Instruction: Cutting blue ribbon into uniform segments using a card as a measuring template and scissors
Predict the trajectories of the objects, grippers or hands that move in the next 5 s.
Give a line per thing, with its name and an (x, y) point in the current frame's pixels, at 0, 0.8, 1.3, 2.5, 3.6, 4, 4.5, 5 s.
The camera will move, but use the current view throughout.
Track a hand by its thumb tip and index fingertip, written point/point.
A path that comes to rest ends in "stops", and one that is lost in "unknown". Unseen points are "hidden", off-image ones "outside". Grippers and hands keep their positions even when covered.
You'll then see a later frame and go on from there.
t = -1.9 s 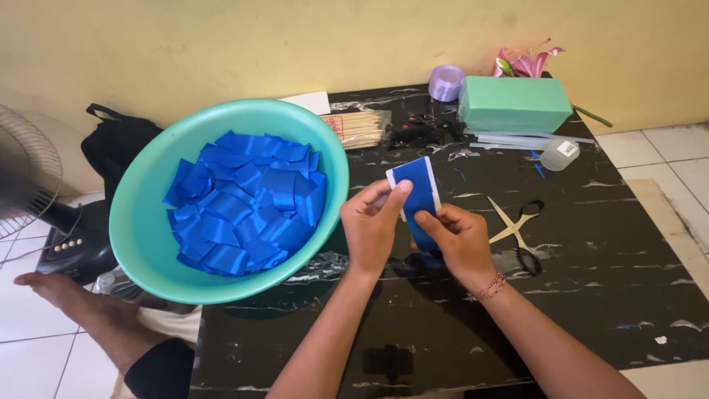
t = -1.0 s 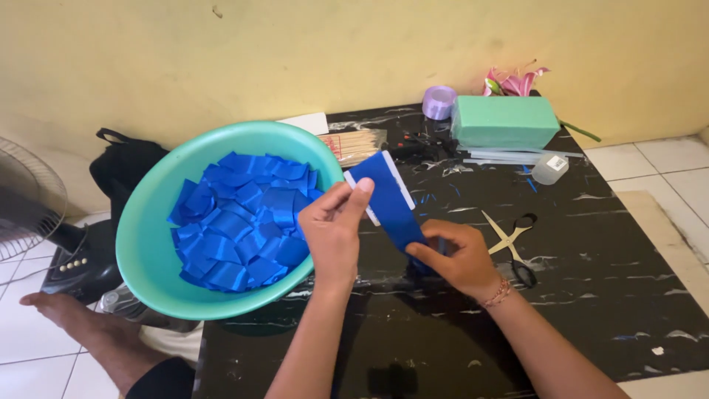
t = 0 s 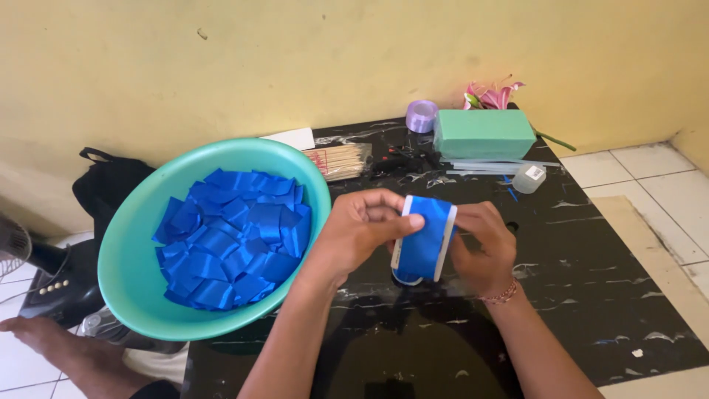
white printed card: (423, 238) (423, 265) (411, 264) (417, 206) (416, 215) (399, 206) (388, 201) (383, 198)
black-handled scissors: (511, 229) (511, 229) (511, 229) (511, 229) (511, 229) (511, 229) (511, 260) (491, 302)
roll of blue ribbon: (408, 278) hidden hidden (412, 262) stops
blue ribbon segment: (423, 238) (423, 265) (411, 264) (417, 204) (416, 213) (400, 205) (389, 200) (384, 197)
left hand: (418, 225)/(413, 212) (424, 248)/(426, 213) (414, 244)/(420, 216) (433, 223)/(420, 213) (427, 223)/(421, 215) (418, 213)/(407, 213) (405, 208)/(402, 205) (402, 204)/(398, 204)
right hand: (444, 220)/(445, 218) (446, 229)/(446, 224) (451, 234)/(440, 246) (436, 220)/(436, 221) (434, 225)/(434, 226) (488, 241)/(483, 210) (521, 283)/(517, 266) (490, 313)/(447, 301)

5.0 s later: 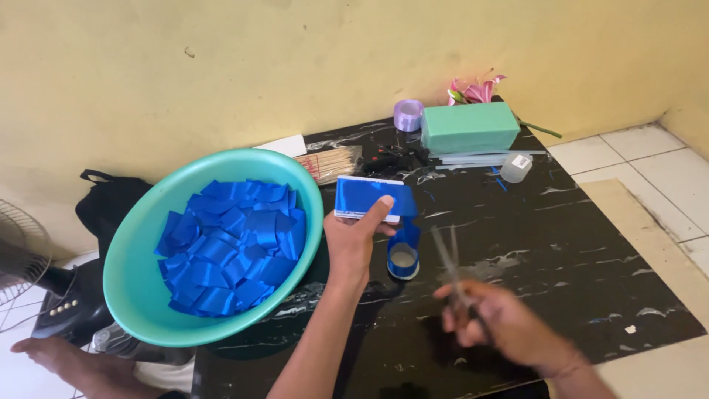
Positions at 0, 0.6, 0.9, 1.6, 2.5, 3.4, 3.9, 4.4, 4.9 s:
white printed card: (368, 199) (367, 199) (374, 200) (376, 201) (376, 202) (380, 240) (377, 245) (382, 258) (382, 266)
black-handled scissors: (459, 288) (417, 239) (417, 234) (414, 234) (416, 236) (421, 204) (421, 211) (409, 226) (403, 237)
blue ribbon segment: (369, 198) (368, 198) (374, 199) (376, 200) (376, 201) (381, 239) (377, 243) (383, 256) (384, 265)
left hand: (386, 204)/(383, 204) (388, 202)/(382, 206) (393, 203)/(389, 216) (399, 203)/(395, 216) (399, 204)/(392, 212) (390, 256)/(389, 250) (384, 261)/(385, 256) (384, 274)/(383, 270) (380, 283)/(381, 277)
right hand: (479, 304)/(439, 296) (400, 259)/(388, 241) (402, 259)/(391, 241) (399, 263)/(394, 243) (397, 266)/(397, 247) (437, 227)/(427, 191) (446, 231)/(432, 199) (435, 243)/(418, 214) (429, 252)/(411, 227)

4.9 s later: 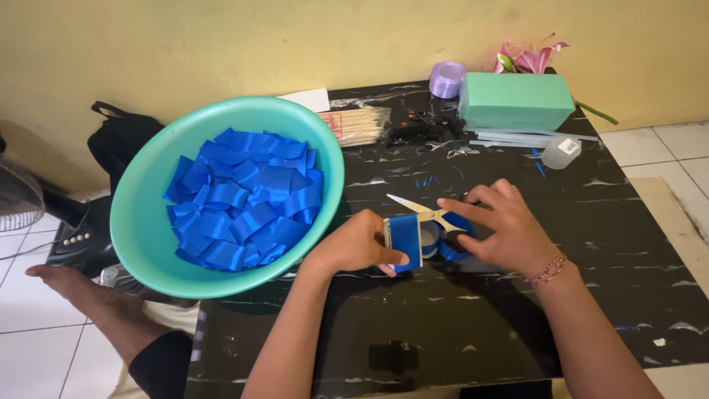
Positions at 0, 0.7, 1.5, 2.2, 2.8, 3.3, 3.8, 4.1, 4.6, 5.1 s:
white printed card: (403, 243) (402, 243) (403, 246) (409, 222) (412, 216) (409, 222) (389, 208) (367, 217) (367, 196) (381, 204)
black-handled scissors: (435, 215) (437, 218) (442, 222) (489, 184) (470, 217) stops
blue ribbon segment: (405, 242) (404, 242) (406, 245) (409, 220) (407, 220) (437, 186) (213, 205) (229, 198) hidden hidden
left hand: (400, 260)/(401, 254) (397, 261)/(402, 250) (400, 266)/(404, 255) (412, 244)/(410, 240) (421, 239)/(412, 240) (421, 244)/(411, 236) (386, 217)/(380, 198) (394, 221)/(384, 197) (369, 201)/(379, 208) (377, 201)/(379, 201)
right hand: (455, 234)/(440, 205) (461, 232)/(442, 209) (468, 229)/(447, 213) (504, 214)/(499, 183) (453, 225)/(454, 198) (436, 190)/(438, 193) (216, 215)/(234, 198) (255, 174)/(252, 159) (454, 242)/(440, 230) (457, 234)/(457, 229)

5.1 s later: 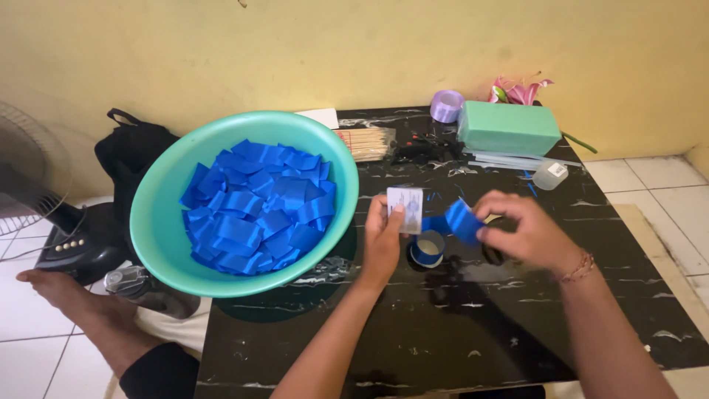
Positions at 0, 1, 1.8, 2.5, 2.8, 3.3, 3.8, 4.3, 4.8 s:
white printed card: (404, 209) (414, 203) (423, 204) (410, 203) (419, 208) stops
blue ribbon segment: (463, 222) (438, 215) (425, 201) (409, 203) (419, 206) stops
left hand: (401, 206)/(403, 207) (413, 209)/(411, 203) (430, 216)/(426, 206) (401, 199)/(405, 191) (417, 207)/(416, 199) stops
right hand: (476, 237)/(475, 232) (437, 227)/(437, 223) (432, 220)/(436, 217) (422, 240)/(429, 225) (432, 224)/(434, 229) (431, 228)/(432, 232) stops

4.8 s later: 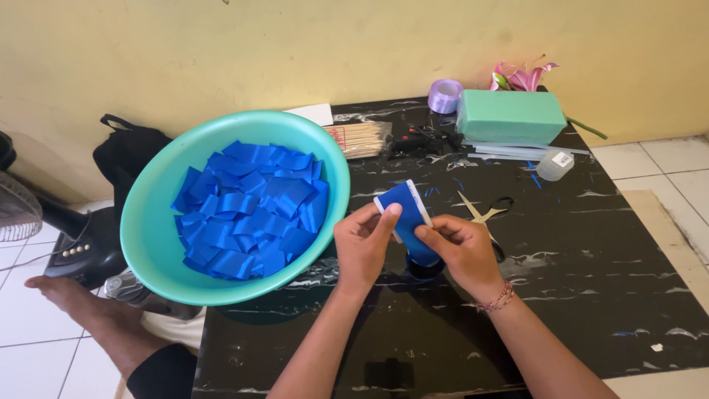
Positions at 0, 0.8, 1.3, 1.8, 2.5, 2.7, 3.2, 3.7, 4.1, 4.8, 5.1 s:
white printed card: (403, 213) (383, 202) (382, 202) (400, 217) (427, 268) (428, 269) (442, 205) (430, 203) (422, 212) (394, 204) (383, 199)
roll of blue ribbon: (424, 260) (424, 267) (423, 266) (422, 256) (427, 252) (429, 250) (434, 247) stops
blue ribbon segment: (403, 212) (385, 203) (384, 204) (400, 217) (426, 268) (427, 269) (442, 205) (432, 203) (422, 211) (394, 203) (383, 198)
left hand: (398, 210)/(400, 207) (373, 199)/(378, 195) (372, 199)/(377, 194) (395, 211)/(369, 172) (427, 255)/(426, 212) (425, 254)/(428, 218) (413, 223)/(413, 209) (415, 222)/(414, 217) (430, 234)/(420, 221) (409, 218)/(403, 222) (394, 215)/(392, 218)
right hand: (419, 232)/(417, 236) (409, 244)/(410, 246) (411, 242)/(412, 242) (424, 232)/(424, 225) (442, 234)/(436, 237) (444, 233)/(436, 240) (441, 221)/(446, 223) (434, 224)/(438, 226) (430, 236)/(430, 238) (489, 242)/(492, 201) (499, 252)/(501, 216)

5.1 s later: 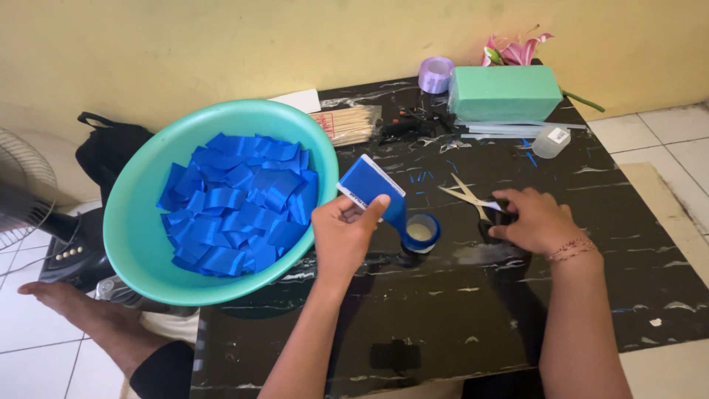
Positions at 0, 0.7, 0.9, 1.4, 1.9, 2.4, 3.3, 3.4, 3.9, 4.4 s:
white printed card: (371, 187) (343, 182) (342, 183) (370, 192) (377, 197) (377, 198) (373, 199) (374, 200) (375, 202) (406, 218)
black-handled scissors: (480, 204) (485, 184) (461, 243) (421, 257) (420, 242) (415, 240) (411, 246) (410, 247) (410, 254) (470, 176)
blue ribbon segment: (371, 186) (343, 181) (342, 182) (370, 192) (377, 197) (377, 198) (373, 199) (374, 200) (375, 202) (406, 216)
left hand: (383, 203)/(382, 206) (357, 193)/(358, 200) (357, 193)/(359, 198) (385, 204)/(385, 206) (392, 207)/(394, 214) (392, 208)/(395, 217) (387, 205)/(392, 220) (386, 206)/(391, 220) (389, 210)/(394, 220) (417, 236)/(409, 244)
right hand: (495, 235)/(496, 198) (475, 218)/(460, 190) (441, 269)/(418, 260) (392, 289)/(387, 263) (391, 281)/(385, 253) (388, 280)/(385, 251) (387, 282)/(385, 258) (386, 284)/(385, 259) (388, 284)/(388, 263) (445, 208)/(450, 170)

